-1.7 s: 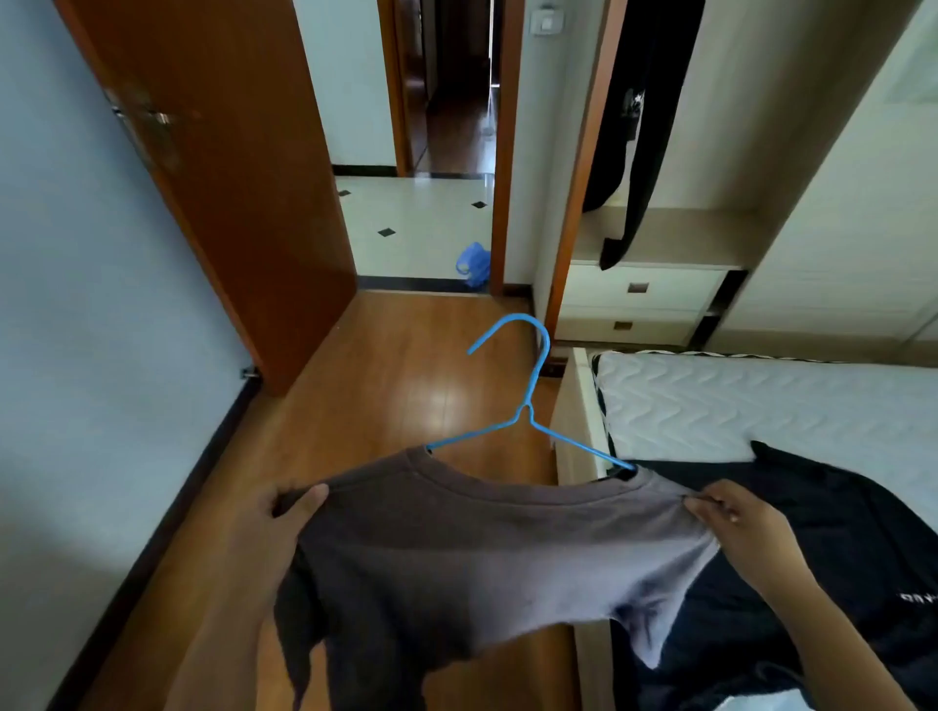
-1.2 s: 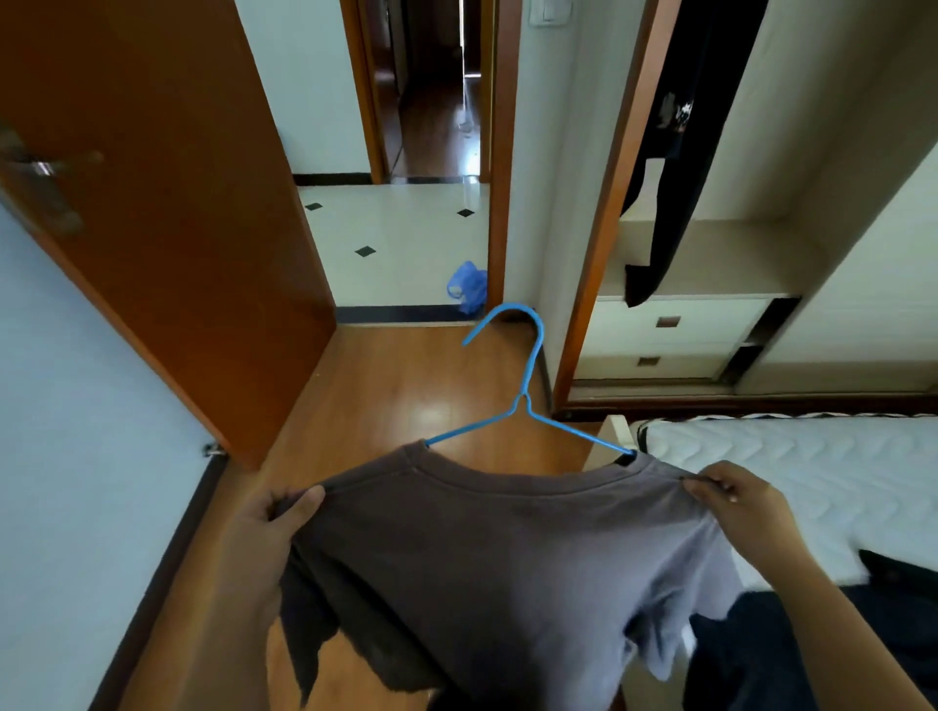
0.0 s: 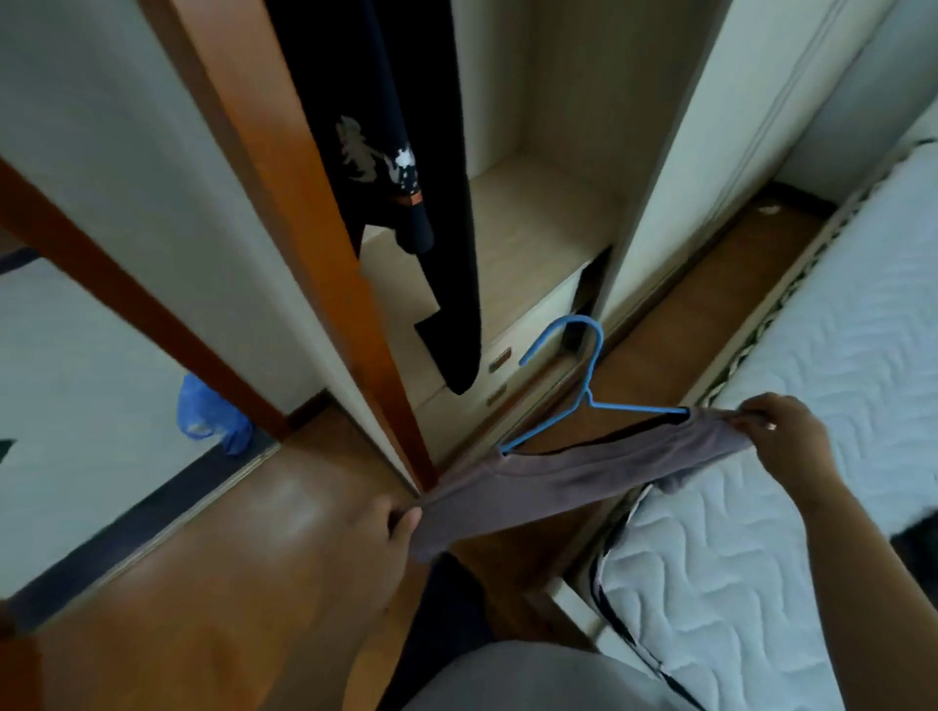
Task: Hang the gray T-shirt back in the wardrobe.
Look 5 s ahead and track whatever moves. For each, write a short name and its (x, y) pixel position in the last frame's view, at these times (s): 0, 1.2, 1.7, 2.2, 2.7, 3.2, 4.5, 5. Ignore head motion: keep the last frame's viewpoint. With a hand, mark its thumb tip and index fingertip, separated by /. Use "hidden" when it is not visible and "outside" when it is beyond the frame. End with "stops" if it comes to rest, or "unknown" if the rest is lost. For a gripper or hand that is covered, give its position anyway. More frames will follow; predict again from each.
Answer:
gray T-shirt on blue hanger: (564, 476) (652, 196) (607, 69) outside outside outside outside outside
left hand: (412, 501)/(407, 519) (531, 64)/(520, 75) outside outside outside outside (459, 151)/(438, 139) unknown
right hand: (743, 424)/(737, 415) (794, 119)/(811, 127) outside outside outside outside (526, 181)/(528, 176) (518, 340)/(523, 342)

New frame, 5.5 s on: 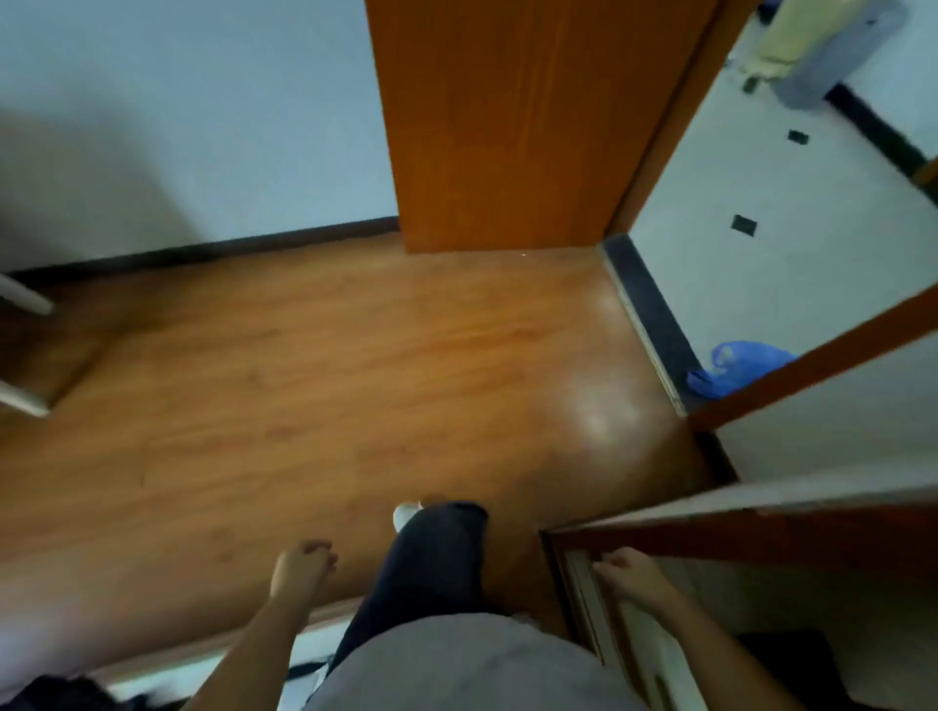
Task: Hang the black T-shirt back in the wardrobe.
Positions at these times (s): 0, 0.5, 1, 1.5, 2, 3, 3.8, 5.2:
black Li-Ning T-shirt on purple hanger: (59, 696) (59, 696) (59, 696) (59, 696) (59, 696) (59, 696) outside outside
left hand: (322, 550)/(333, 549) (174, 514)/(182, 511) (93, 578)/(102, 566) (37, 695)/(37, 677) outside outside outside outside
right hand: (593, 565)/(602, 576) (415, 344)/(418, 351) (173, 271)/(189, 277) outside outside outside outside outside

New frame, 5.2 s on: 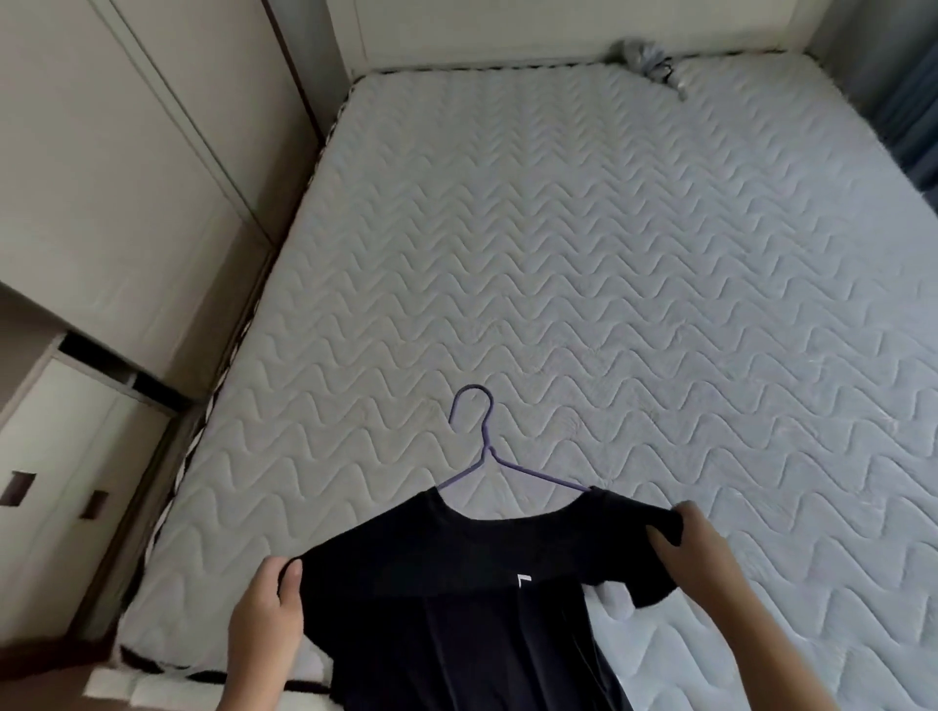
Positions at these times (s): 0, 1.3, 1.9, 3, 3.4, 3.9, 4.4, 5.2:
black Li-Ning T-shirt on purple hanger: (476, 623) outside outside outside outside outside outside outside
right hand: (649, 528)/(666, 526) outside unknown

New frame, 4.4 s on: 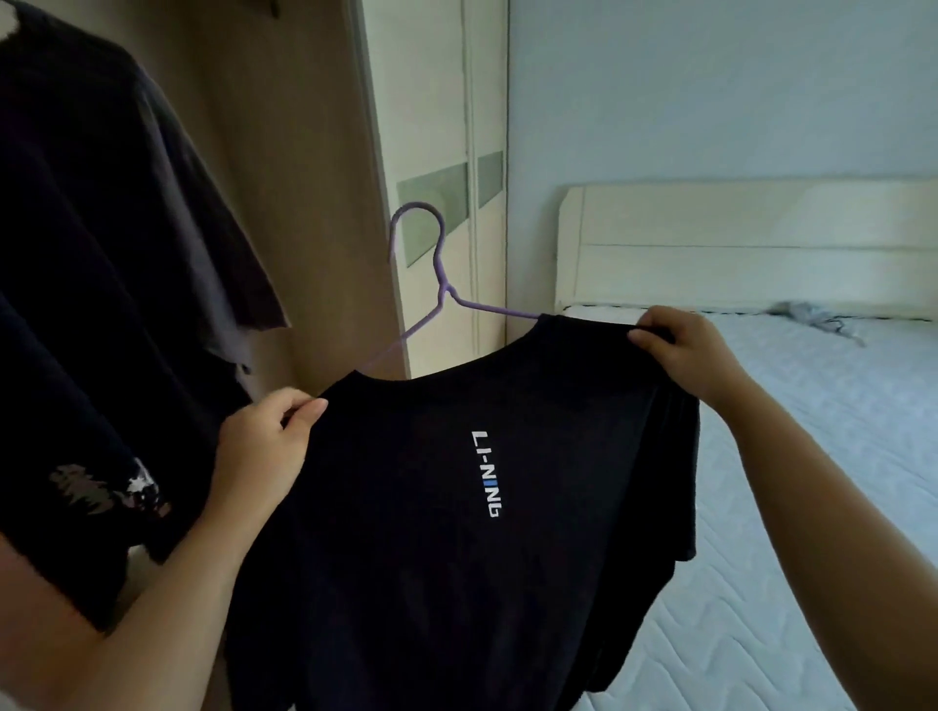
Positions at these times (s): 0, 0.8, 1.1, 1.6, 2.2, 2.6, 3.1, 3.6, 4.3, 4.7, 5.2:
black Li-Ning T-shirt on purple hanger: (469, 535) (450, 334) (407, 296) (307, 225) (244, 185) (191, 177) (190, 188) (205, 190) (244, 194) stops
left hand: (318, 395)/(320, 409) (365, 209)/(360, 213) (326, 169)/(317, 157) (208, 102)/(199, 98) (107, 95)/(54, 31) (130, 95)/(106, 34) (131, 100)/(109, 40) (174, 131)/(144, 76) (243, 181)/(213, 137) (244, 201)/(211, 162) (258, 221)/(225, 188)
right hand: (630, 332)/(635, 342) (547, 254)/(549, 267) (446, 224)/(437, 238) (315, 155)/(307, 175) (227, 89)/(223, 106) (159, 46)/(153, 85) (147, 55)/(163, 73) (178, 78)/(181, 90) (379, 193)/(383, 178) (375, 216)/(396, 212) (373, 220)/(396, 218)

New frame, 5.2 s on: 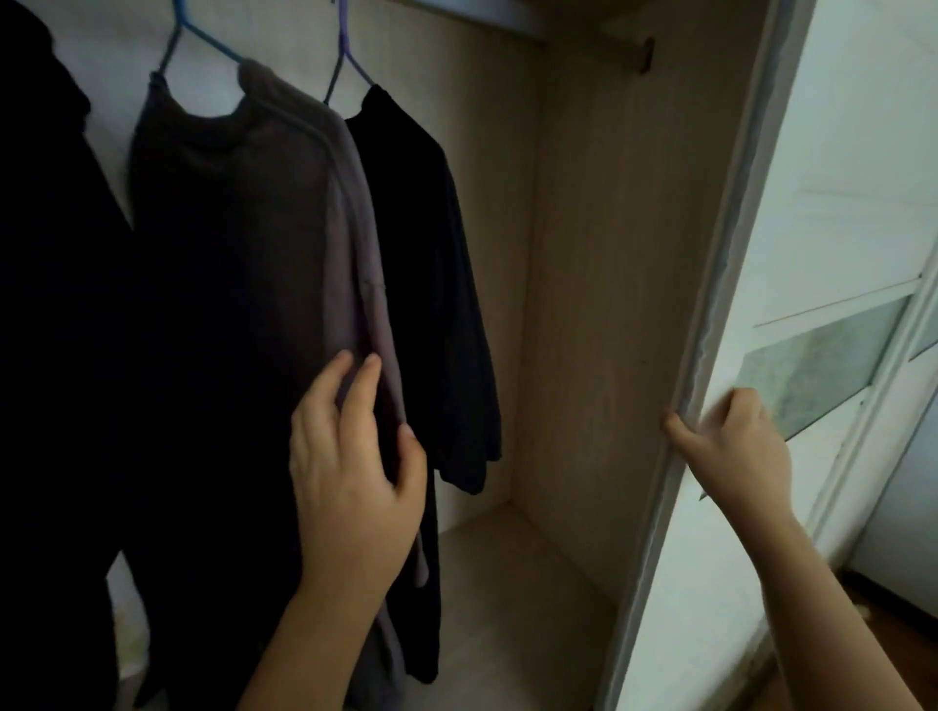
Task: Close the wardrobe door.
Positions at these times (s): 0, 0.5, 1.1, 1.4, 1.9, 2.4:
white sliding wardrobe door: (821, 367) (688, 543) outside outside outside outside
left hand: (404, 421)/(369, 353) (283, 620)/(276, 537) outside unknown
right hand: (667, 410)/(720, 419) (539, 457)/(614, 452) (170, 668)/(328, 598) outside outside outside

